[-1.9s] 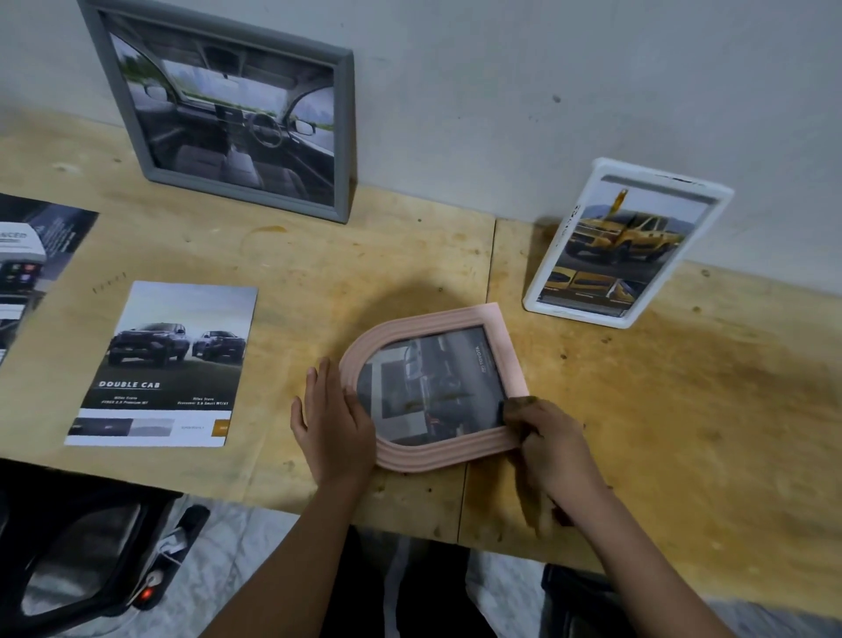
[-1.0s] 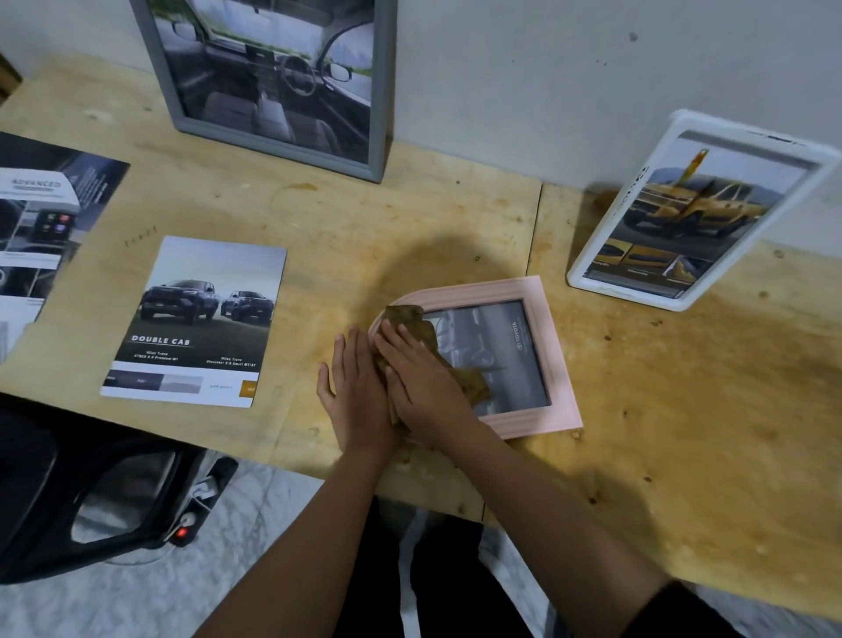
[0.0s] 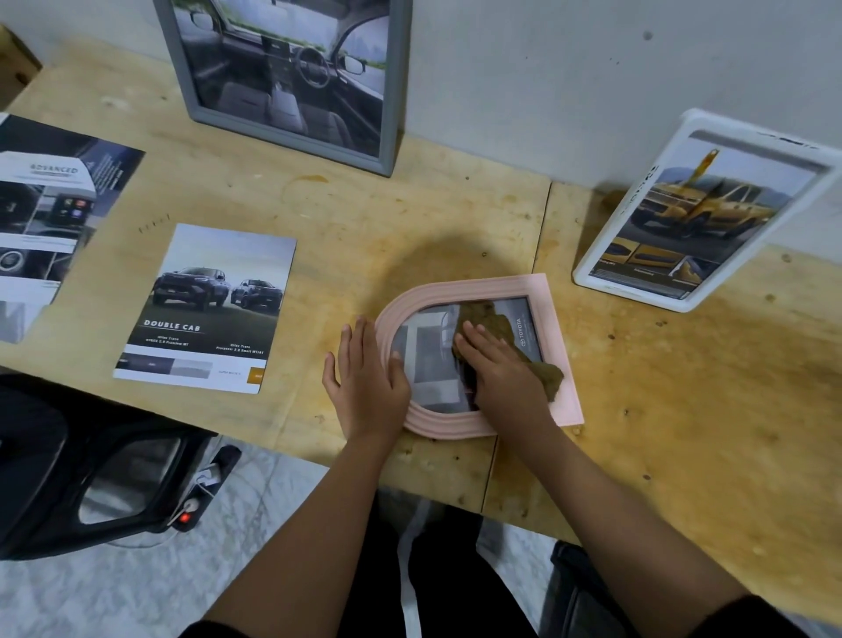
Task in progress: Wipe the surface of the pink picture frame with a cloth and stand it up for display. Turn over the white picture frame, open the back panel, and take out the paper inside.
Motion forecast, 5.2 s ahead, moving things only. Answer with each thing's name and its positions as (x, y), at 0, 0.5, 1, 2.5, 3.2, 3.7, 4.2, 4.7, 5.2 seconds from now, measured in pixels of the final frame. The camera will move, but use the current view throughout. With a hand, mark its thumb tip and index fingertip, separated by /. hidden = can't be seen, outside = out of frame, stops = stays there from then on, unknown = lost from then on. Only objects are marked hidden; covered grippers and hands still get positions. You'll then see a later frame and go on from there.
pink arched picture frame: (476, 355) (476, 354) (466, 358) (502, 287) (528, 130) (521, 114) stops
brown cloth: (507, 350) (498, 376) (497, 331) (687, 393) stops
white picture frame: (701, 213) (701, 213) (701, 213) (701, 213) (701, 213) (701, 213) (701, 213) (693, 234) (531, 299)
Safety leaflet with yellow truck picture: (701, 216) (701, 216) (701, 216) (701, 216) (701, 216) (701, 216) (701, 216) (689, 236) hidden
left hand: (391, 356)/(365, 323) (391, 358)/(364, 323) (392, 356)/(368, 327) (397, 240)/(391, 193) (528, 17)/outside (502, 14)/outside (684, 83)/(688, 70) (691, 104)/(686, 99) (466, 185)/(485, 187)
right hand: (479, 374)/(460, 340) (467, 416)/(444, 390) (510, 309)/(486, 279) (533, 376)/(543, 333) (482, 213)/(485, 215) (481, 201)/(485, 209) (677, 326)/(673, 313) (688, 322)/(692, 316) (592, 389)/(591, 380)

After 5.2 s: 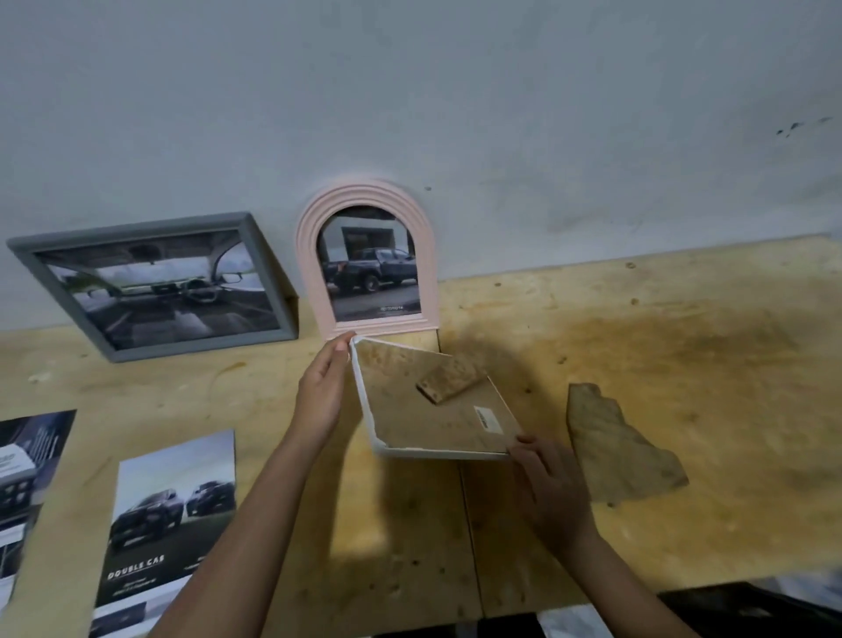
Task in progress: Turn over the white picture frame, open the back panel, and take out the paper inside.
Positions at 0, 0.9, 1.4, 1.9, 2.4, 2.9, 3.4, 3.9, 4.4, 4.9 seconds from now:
white picture frame: (432, 405) (413, 468) (415, 470) (413, 473) (413, 471) (415, 473) (416, 475) (425, 481) stops
brown back panel with stand: (434, 399) (406, 470) (408, 473) (406, 476) (401, 476) (401, 481) (401, 484) (410, 490) stops
left hand: (342, 343)/(360, 334) (361, 521)/(317, 479) (381, 517)/(320, 480) (377, 524)/(325, 481) (377, 524)/(326, 480) (382, 522)/(327, 481) (379, 523)/(328, 481) (379, 530)/(332, 479) stops
right hand: (515, 456)/(512, 447) (376, 460)/(357, 416) (384, 471)/(334, 405) (375, 456)/(326, 406) (359, 438)/(321, 405) (373, 464)/(323, 423) (363, 454)/(317, 437) (362, 450)/(325, 438) (381, 469)/(328, 453) (377, 468)/(342, 450)

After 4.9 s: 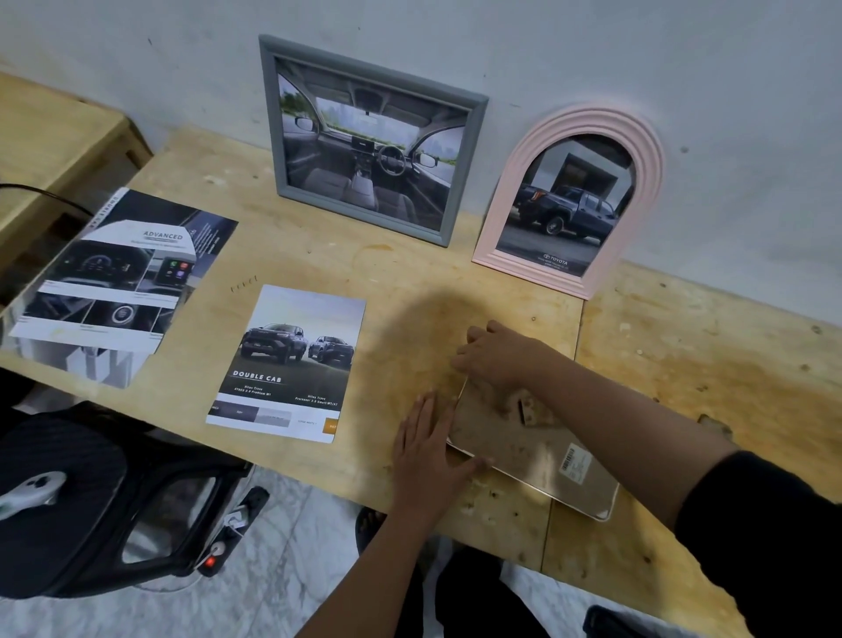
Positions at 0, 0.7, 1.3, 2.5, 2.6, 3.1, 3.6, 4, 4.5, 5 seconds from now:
brown back panel with stand: (537, 435) (547, 429) (615, 356) (753, 404) stops
Safety leaflet with yellow truck picture: hidden hidden (549, 437) (547, 427) (547, 426) (562, 343) (287, 291) (145, 293) (131, 294) (142, 286)
left hand: (493, 455)/(446, 386) (496, 455)/(453, 396) (502, 467)/(453, 390) (498, 460)/(460, 388) (499, 462)/(461, 387) (475, 429)/(450, 390) (228, 361)/(222, 330) (40, 316)/(40, 298) (148, 306)/(145, 278) (259, 373)/(246, 326)
right hand: (490, 397)/(462, 366) (475, 381)/(475, 378) (734, 374)/(739, 379) (601, 421)/(614, 386) (608, 416)/(620, 389) (649, 331)/(661, 323) (308, 338)/(326, 296) (131, 316)/(135, 285) (283, 309)/(304, 293) (299, 368)/(298, 351)

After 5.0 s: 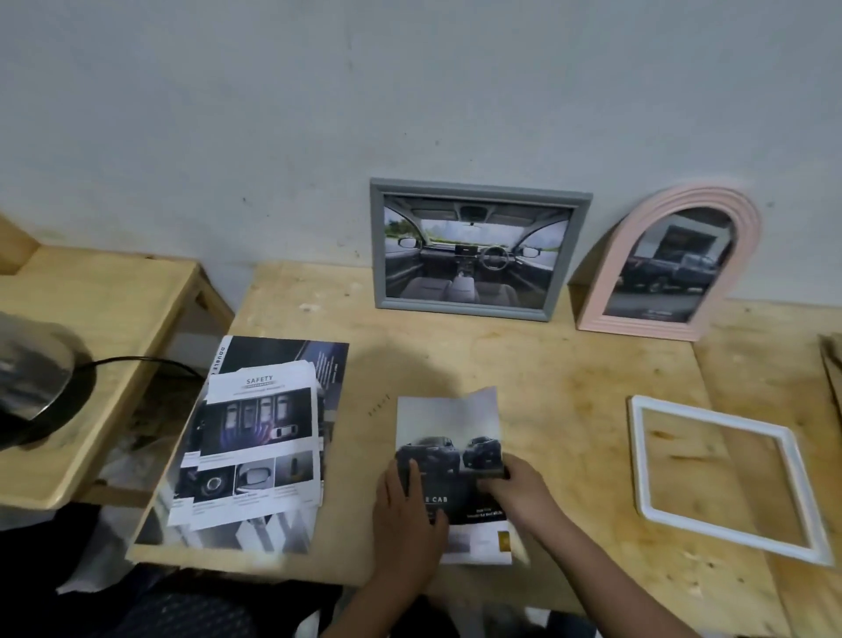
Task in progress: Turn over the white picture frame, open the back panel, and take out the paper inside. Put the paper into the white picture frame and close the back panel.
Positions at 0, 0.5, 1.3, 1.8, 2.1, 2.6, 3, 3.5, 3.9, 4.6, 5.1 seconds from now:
brown back panel with stand: (833, 368) (833, 368) (833, 368) outside (799, 416) (825, 419) (719, 457) (646, 459) (644, 460) (649, 463) (648, 456)
Double Cab leaflet: (453, 474) (596, 386) (674, 466) (647, 475) (607, 477) (607, 477) (607, 477) hidden hidden hidden hidden
left hand: (439, 497)/(405, 450) (572, 368)/(588, 367) (697, 492)/(681, 446) (814, 453)/(801, 428) outside/(826, 407) outside (787, 433)/(779, 425) (661, 441)/(656, 427) (652, 452)/(634, 421) (649, 478)/(632, 451) (644, 458)/(638, 456)
right hand: (482, 482)/(474, 465) (683, 470)/(648, 427) (766, 527)/(733, 490) outside outside outside outside (814, 521)/(834, 507) (802, 538)/(812, 503) (794, 533)/(803, 506) (802, 515)/(810, 491)

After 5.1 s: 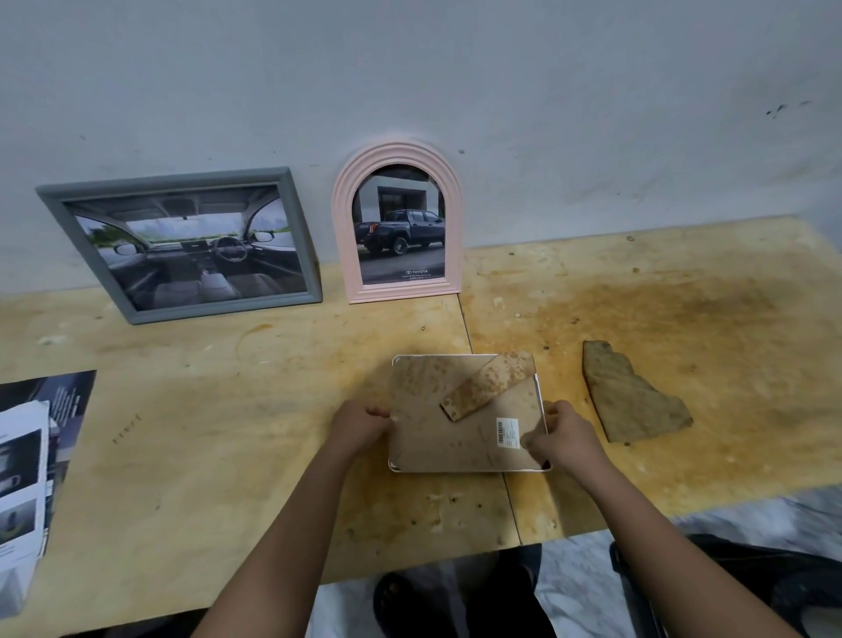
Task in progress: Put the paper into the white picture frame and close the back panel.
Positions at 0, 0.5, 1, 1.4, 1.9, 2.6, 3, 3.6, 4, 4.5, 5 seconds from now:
white picture frame: (467, 413) (476, 416) (471, 420) (471, 420) (471, 420) (471, 420) (471, 420) (470, 421) (480, 357) (493, 398) (486, 404)
left hand: (396, 421)/(395, 421) (404, 428)/(402, 420) (428, 442)/(419, 366) (427, 413)/(442, 359) (426, 433)/(447, 368) (431, 418)/(441, 369) (449, 458)/(445, 374) (395, 421)/(400, 421) (410, 363)/(399, 344) (417, 435)/(431, 420) (413, 445)/(415, 428)
right hand: (526, 439)/(539, 415) (539, 438)/(550, 421) (526, 460)/(525, 383) (503, 451)/(485, 378) (513, 455)/(482, 388) (531, 464)/(491, 394) (497, 460)/(494, 402) (519, 438)/(540, 410) (562, 358)/(559, 345) (576, 389)/(566, 377) (605, 400)/(616, 374)

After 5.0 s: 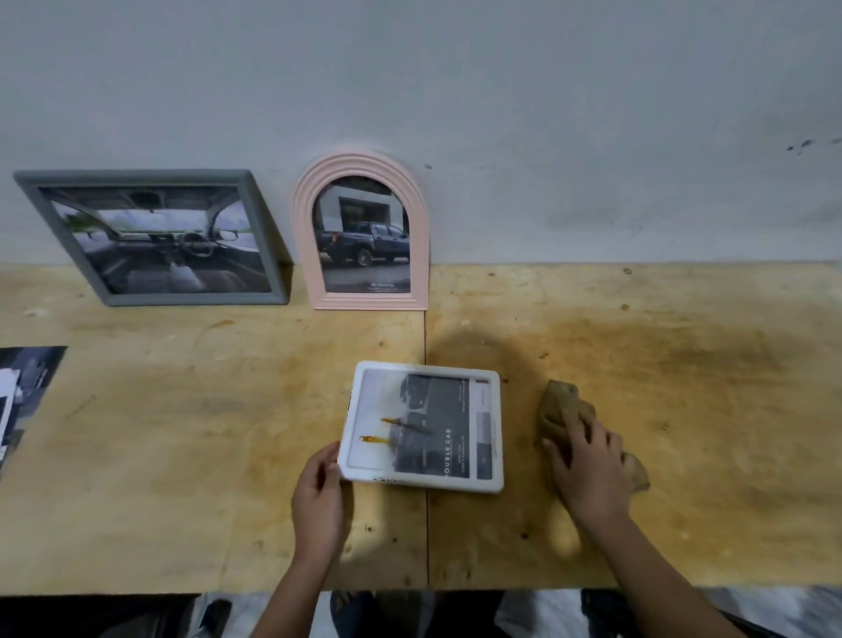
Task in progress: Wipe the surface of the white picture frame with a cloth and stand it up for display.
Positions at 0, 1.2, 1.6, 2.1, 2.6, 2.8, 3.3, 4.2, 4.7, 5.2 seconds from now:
brown cloth: (581, 428) (376, 359) (369, 362) (399, 370) (499, 411) (497, 445) (505, 452) (449, 519) (470, 517) (413, 569)
white picture frame: (424, 426) (433, 440) (428, 443) (429, 432) (425, 434) (427, 433) (406, 451) (419, 453) (406, 445) (412, 440)
Double Cab leaflet: (425, 426) (429, 442) (424, 443) (426, 433) (422, 435) (423, 434) (405, 451) (418, 452) (404, 446) (410, 442)
left hand: (334, 460)/(342, 442) (340, 474)/(341, 471) (333, 451)/(332, 466) (346, 447)/(335, 461) (346, 451)/(332, 461) (349, 448)/(342, 457) (373, 521)/(365, 530) (354, 435)/(348, 444) (356, 490)/(361, 485) (357, 482)/(359, 486)
right hand: (551, 439)/(571, 413) (379, 396)/(365, 387) (351, 395)/(327, 386) (374, 364)/(360, 360) (496, 385)/(483, 389) (499, 417)/(491, 405) (507, 440)/(491, 415) (448, 498)/(464, 474) (469, 498)/(473, 464) (386, 557)/(393, 515)

